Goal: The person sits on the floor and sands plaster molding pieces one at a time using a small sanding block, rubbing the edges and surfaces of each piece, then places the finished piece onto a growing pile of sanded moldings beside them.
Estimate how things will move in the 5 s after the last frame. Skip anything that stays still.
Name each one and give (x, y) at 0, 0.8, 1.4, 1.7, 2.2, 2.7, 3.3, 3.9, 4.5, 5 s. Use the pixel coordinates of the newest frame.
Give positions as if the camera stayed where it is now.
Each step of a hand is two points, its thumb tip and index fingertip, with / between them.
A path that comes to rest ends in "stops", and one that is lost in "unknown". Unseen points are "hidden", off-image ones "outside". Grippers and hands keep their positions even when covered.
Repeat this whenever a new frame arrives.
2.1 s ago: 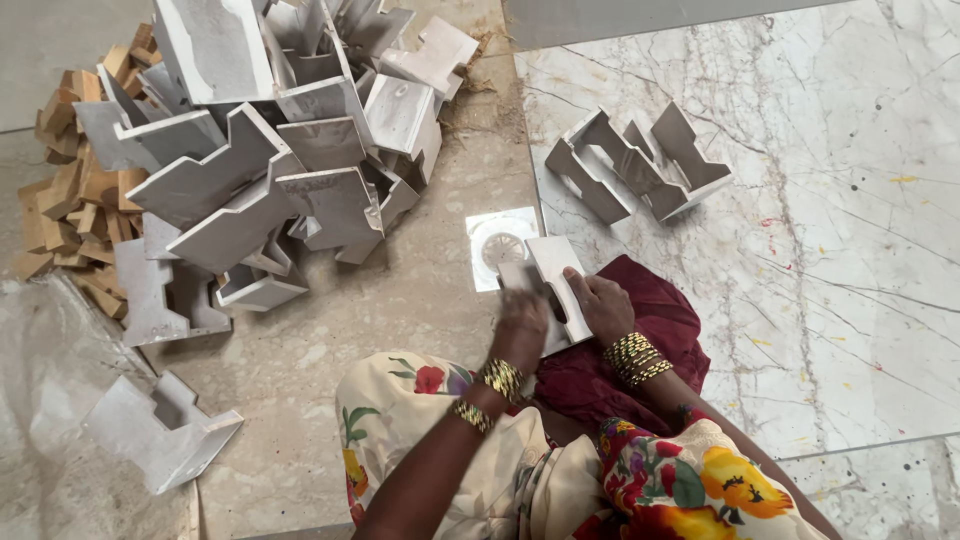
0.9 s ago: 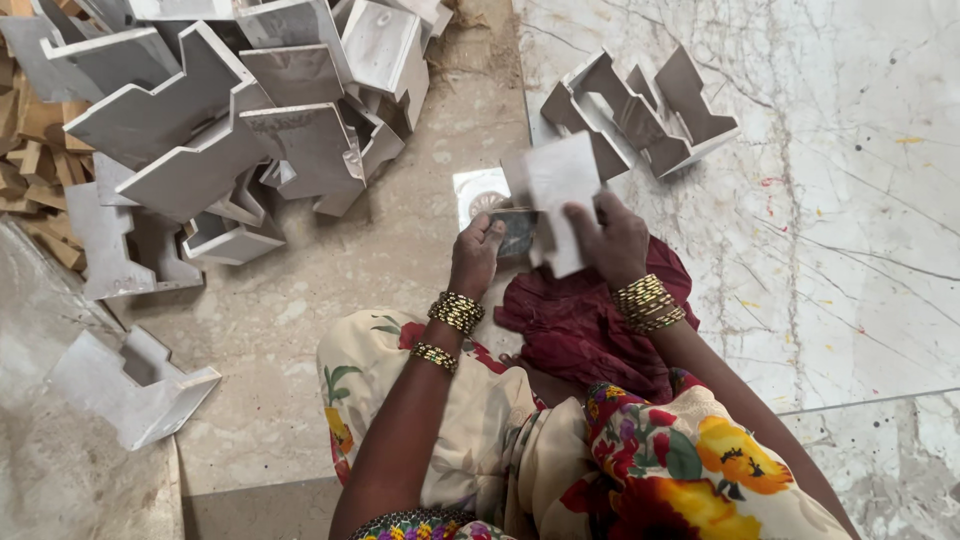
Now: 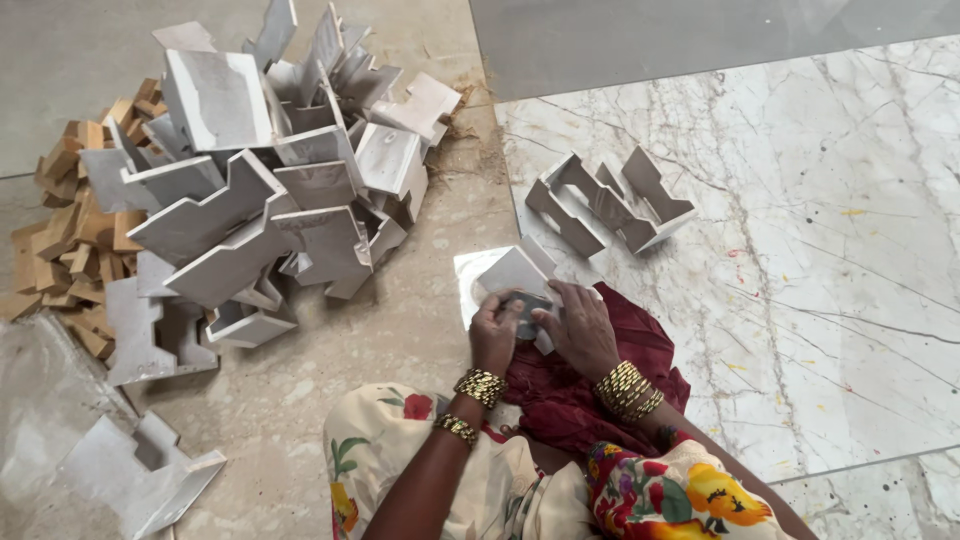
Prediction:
white U-shaped plaster molding: (519, 285) (534, 299) (525, 305) (519, 286) (515, 282) (559, 297) (553, 298) (558, 316) (552, 294) (533, 261)
small dark sanding block: (525, 312) (552, 312) (540, 328) (542, 271) (594, 300) (593, 280) (600, 225) (615, 182) (656, 177) (609, 171)
left hand: (518, 304)/(520, 292) (512, 300)/(496, 301) (508, 302)/(525, 317) (555, 316)/(540, 323) (533, 305)/(515, 287) (578, 334)/(580, 300) (548, 290)/(505, 269) (556, 284)/(519, 265) (538, 299)/(518, 284) (534, 251)/(491, 249)
right hand: (539, 317)/(555, 279) (557, 295)/(557, 296) (550, 355)/(534, 330) (543, 298)/(531, 271) (612, 304)/(598, 289) (607, 280)/(602, 271) (614, 229)/(617, 219) (625, 178)/(623, 166) (673, 184)/(676, 177) (618, 172)/(618, 166)

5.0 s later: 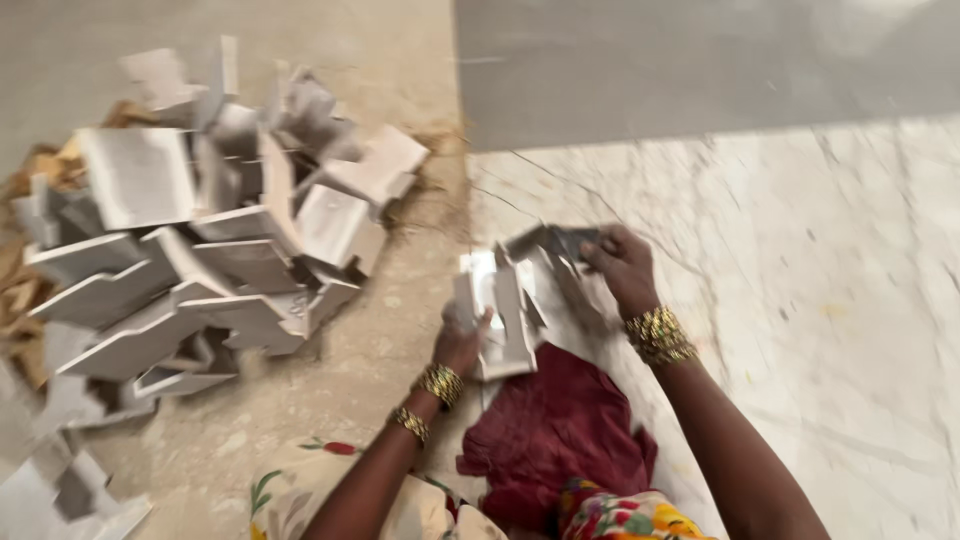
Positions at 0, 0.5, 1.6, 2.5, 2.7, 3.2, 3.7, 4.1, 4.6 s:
white U-shaped plaster molding: (497, 316) (495, 333) (492, 337) (496, 319) (508, 311) (480, 316) (500, 329) stops
small dark sanding block: (574, 243) (504, 299) hidden (492, 299) (491, 301) (489, 308) (500, 287) (511, 305) (505, 289)
left hand: (496, 310)/(457, 298) (497, 329)/(451, 309) (492, 365)/(461, 309) (498, 381)/(483, 329) (494, 373)/(490, 343) (480, 379)/(472, 345) (489, 384)/(488, 351) stops
right hand: (583, 247)/(584, 239) (528, 304)/(514, 298) (496, 393)/(511, 389) (520, 333)/(493, 300) (526, 378)/(492, 348) (508, 323)/(490, 300) (503, 313)/(496, 284) (524, 329)/(511, 299) (514, 311)/(498, 283)

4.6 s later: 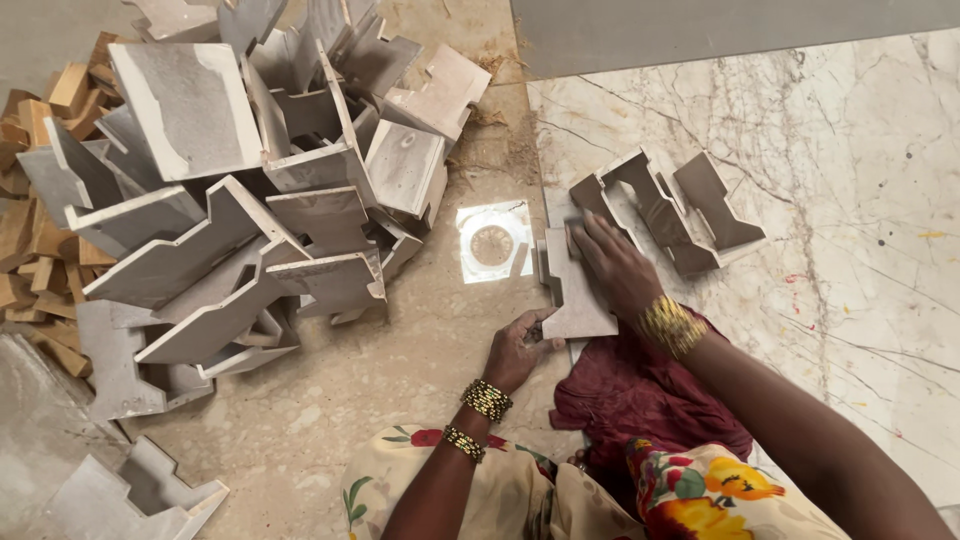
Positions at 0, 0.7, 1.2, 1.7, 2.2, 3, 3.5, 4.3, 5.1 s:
white U-shaped plaster molding: (573, 283) (567, 249) (565, 258) (545, 280) (553, 298) (551, 291) (549, 291) (543, 296) (537, 301)
small dark sanding block: (576, 234) (574, 280) (510, 284) (555, 330) (532, 281) hidden hidden hidden (562, 299)
left hand: (563, 343)/(556, 309) (554, 312)/(540, 291) (508, 287)/(504, 282) (547, 328)/(556, 315) (518, 286)/(523, 273) (574, 288)/(580, 267) (551, 304)/(554, 293) (547, 295)/(550, 294) (561, 304)/(560, 294)
right hand: (586, 257)/(570, 227) (596, 291)/(587, 275) (577, 296)/(588, 260) (591, 282)/(581, 275) (590, 319)/(600, 272) (583, 334)/(604, 258) (581, 333)/(602, 257) (575, 337)/(588, 261) (574, 338)/(585, 261)

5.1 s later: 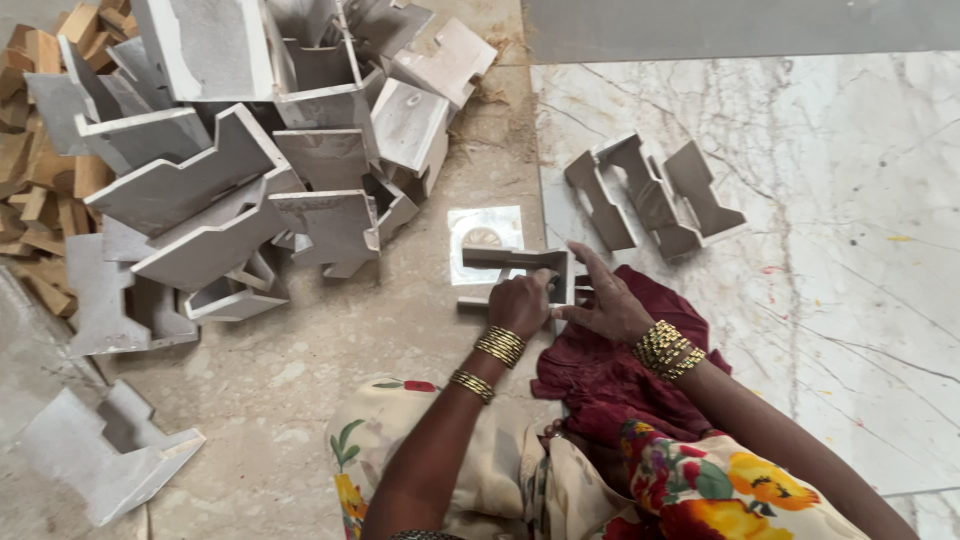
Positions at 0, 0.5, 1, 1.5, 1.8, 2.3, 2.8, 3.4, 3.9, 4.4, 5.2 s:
white U-shaped plaster molding: (525, 278) (514, 270) (512, 273) (527, 275) (553, 271) (545, 266) (527, 255) (543, 263) (537, 263) (542, 269) (534, 270)
small dark sanding block: (549, 280) (560, 286) (565, 273) (582, 278) (584, 304) (581, 285) hidden hidden hidden hidden (621, 294)
left hand: (548, 284)/(547, 275) (553, 290)/(557, 274) (468, 264)/(455, 271) (506, 280)/(479, 265) (507, 260)/(486, 231) (563, 280)/(485, 228) (542, 273)/(482, 222) (552, 277)/(495, 215) (549, 282)/(492, 221) (553, 293)/(499, 228) (488, 260)/(441, 249)
right hand: (559, 315)/(573, 242) (566, 303)/(570, 273) (573, 283)/(576, 275) (579, 283)/(577, 274) (581, 304)/(577, 298) (594, 297)/(590, 274) (537, 303)/(522, 272) (607, 344)/(566, 313) (544, 311)/(536, 282) (544, 313)/(548, 312) (635, 291)/(624, 278)

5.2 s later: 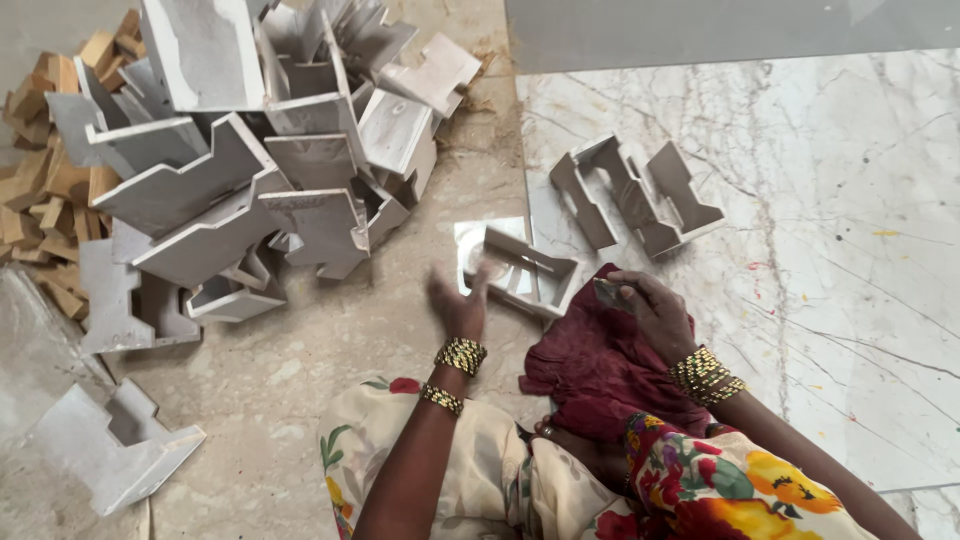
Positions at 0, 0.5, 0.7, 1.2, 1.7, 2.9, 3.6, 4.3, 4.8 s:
white U-shaped plaster molding: (525, 272) (542, 271) (526, 257) (548, 261) (548, 267) (503, 250) (555, 291) (534, 266) (504, 275)
small dark sanding block: (609, 293) (614, 293) hidden hidden hidden (510, 298) (543, 228) (564, 241) (585, 233)
left hand: (479, 262)/(435, 253) (570, 310)/(555, 290) (537, 286)/(524, 265) (547, 297)/(542, 271) (546, 296)/(541, 276) (552, 307)/(546, 299) (577, 352)/(568, 326) (564, 327)/(555, 306) (478, 261)/(497, 264)
right hand: (623, 289)/(612, 276) (619, 288)/(619, 267) (605, 271)/(588, 245) (557, 289)/(532, 257) (536, 294)/(507, 268) (541, 320)/(520, 300) (573, 257)/(544, 231) (584, 271)/(567, 244) (616, 259)/(593, 224)

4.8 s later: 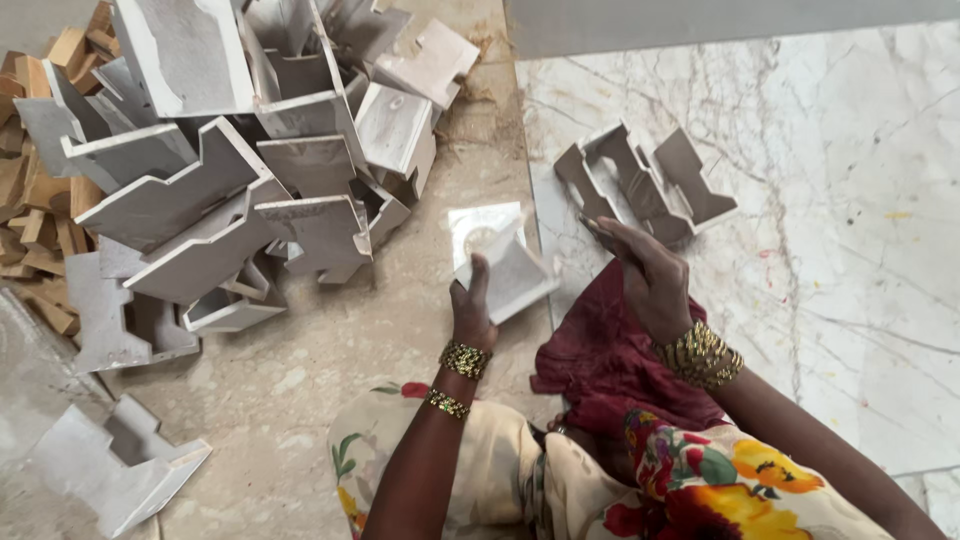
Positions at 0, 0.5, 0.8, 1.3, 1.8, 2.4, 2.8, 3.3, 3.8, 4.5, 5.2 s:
white U-shaped plaster molding: (510, 272) (541, 275) (537, 284) (516, 259) (466, 260) (421, 242) (417, 228) stops
small dark sanding block: (595, 228) (577, 229) (568, 250) (601, 265) (636, 268) (653, 228) (634, 209) (621, 225) (607, 241) (569, 240) (571, 212)
white U-shaped plaster molding: (605, 180) (605, 180) (605, 180) (605, 180) (605, 180) (605, 180) (609, 185) (560, 251) (552, 288) stops
left hand: (482, 258)/(501, 259) (463, 265)/(503, 256) (472, 259)/(513, 253) (484, 255)/(506, 246) (429, 248)/(378, 250) (482, 271)/(426, 225) (447, 240)/(454, 223) (497, 238)/(482, 215) (540, 274)/(502, 241) (518, 280)/(515, 266) (518, 278)/(515, 262)
right hand: (628, 254)/(604, 220) (614, 262)/(587, 227) (606, 264)/(568, 250) (610, 280)/(605, 254) (651, 274)/(642, 252) (666, 238)/(657, 216) (614, 228)/(628, 200) (591, 289)/(588, 275) (622, 262)/(610, 239) (573, 256)/(564, 237) (570, 214)/(566, 192)

